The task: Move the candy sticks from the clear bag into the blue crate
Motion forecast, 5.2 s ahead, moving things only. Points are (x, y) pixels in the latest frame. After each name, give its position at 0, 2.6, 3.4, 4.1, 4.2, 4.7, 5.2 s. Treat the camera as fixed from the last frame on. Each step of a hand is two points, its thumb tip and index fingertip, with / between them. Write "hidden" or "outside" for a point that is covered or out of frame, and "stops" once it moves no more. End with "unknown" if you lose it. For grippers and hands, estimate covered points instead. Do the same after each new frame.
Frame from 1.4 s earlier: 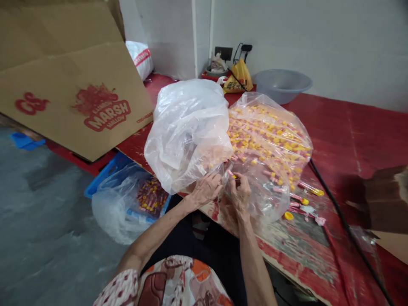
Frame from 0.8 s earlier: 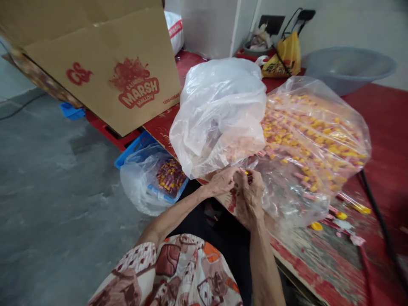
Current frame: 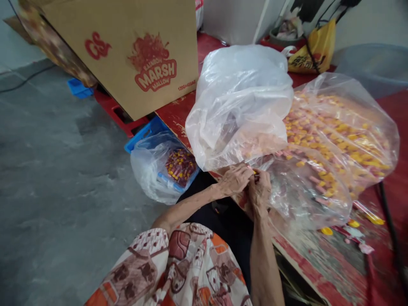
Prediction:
pink candy stick with yellow cap: (254, 173) (250, 169) (247, 172) (243, 180) (246, 182) hidden hidden
left hand: (246, 178)/(252, 176) (248, 165)/(241, 163) (250, 167)/(243, 166) (249, 173)/(249, 173) (252, 172)/(251, 173) (251, 169)/(256, 162) (254, 172)/(259, 171)
right hand: (251, 171)/(249, 170) (257, 170)/(250, 170) (250, 176)/(247, 172) (279, 191)/(273, 184) (278, 191)/(272, 185) (276, 190)/(268, 185) (278, 190)/(275, 182)

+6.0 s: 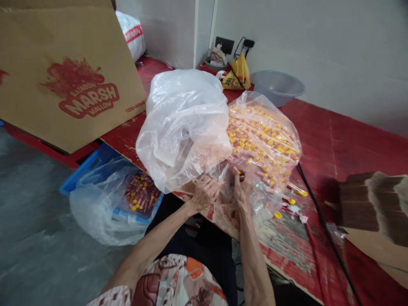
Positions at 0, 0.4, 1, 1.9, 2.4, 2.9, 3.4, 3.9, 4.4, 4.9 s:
pink candy stick with yellow cap: (238, 172) (226, 175) stops
left hand: (216, 188)/(225, 182) (217, 186)/(224, 183) (213, 184)/(219, 183) (214, 185)/(220, 182) (215, 185)/(221, 181) (218, 182)/(223, 181) (219, 181)/(223, 181) (218, 184)/(221, 185) (214, 188)/(219, 186) (208, 188)/(214, 187)
right hand: (236, 168)/(236, 170) (227, 173)/(223, 175) stops

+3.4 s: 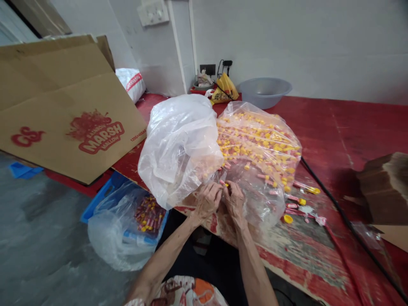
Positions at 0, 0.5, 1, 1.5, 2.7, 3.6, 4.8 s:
left hand: (218, 190)/(223, 190) (218, 193)/(221, 194) (215, 197)/(220, 196) (209, 199)/(214, 196) (172, 171)/(176, 167) unknown
right hand: (226, 184)/(222, 183) (224, 184)/(223, 184) (225, 184)/(223, 183) (224, 184)/(225, 184) (224, 184)/(225, 184) (227, 185)/(224, 184) (238, 188)/(232, 184)

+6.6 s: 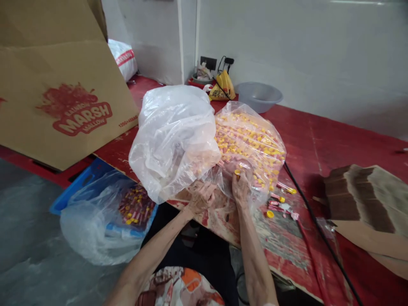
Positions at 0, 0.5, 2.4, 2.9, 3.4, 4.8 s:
pink candy stick with yellow cap: hidden hidden hidden (193, 173) (204, 186) hidden
right hand: (236, 174)/(235, 170) (237, 183)/(234, 179) (224, 178)/(220, 178) (227, 179)/(222, 177) (229, 178)/(224, 177) (225, 178)/(219, 178)

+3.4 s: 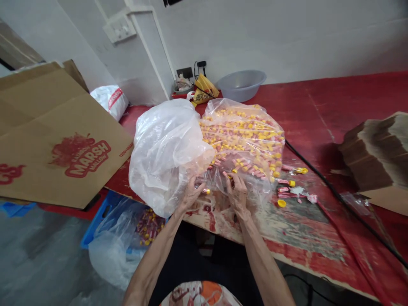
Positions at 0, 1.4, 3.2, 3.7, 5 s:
left hand: (207, 181)/(202, 179) (211, 188)/(213, 184) (215, 177)/(214, 166) (203, 183)/(202, 175) (211, 193)/(216, 186)

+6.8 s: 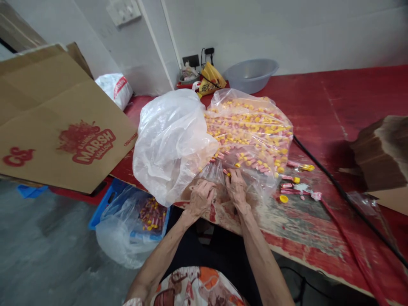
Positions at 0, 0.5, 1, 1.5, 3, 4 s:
left hand: (211, 188)/(216, 188) (211, 186)/(215, 183) (213, 188)/(217, 183) (210, 185)/(212, 180) (194, 198)/(196, 192) (210, 174)/(212, 166)

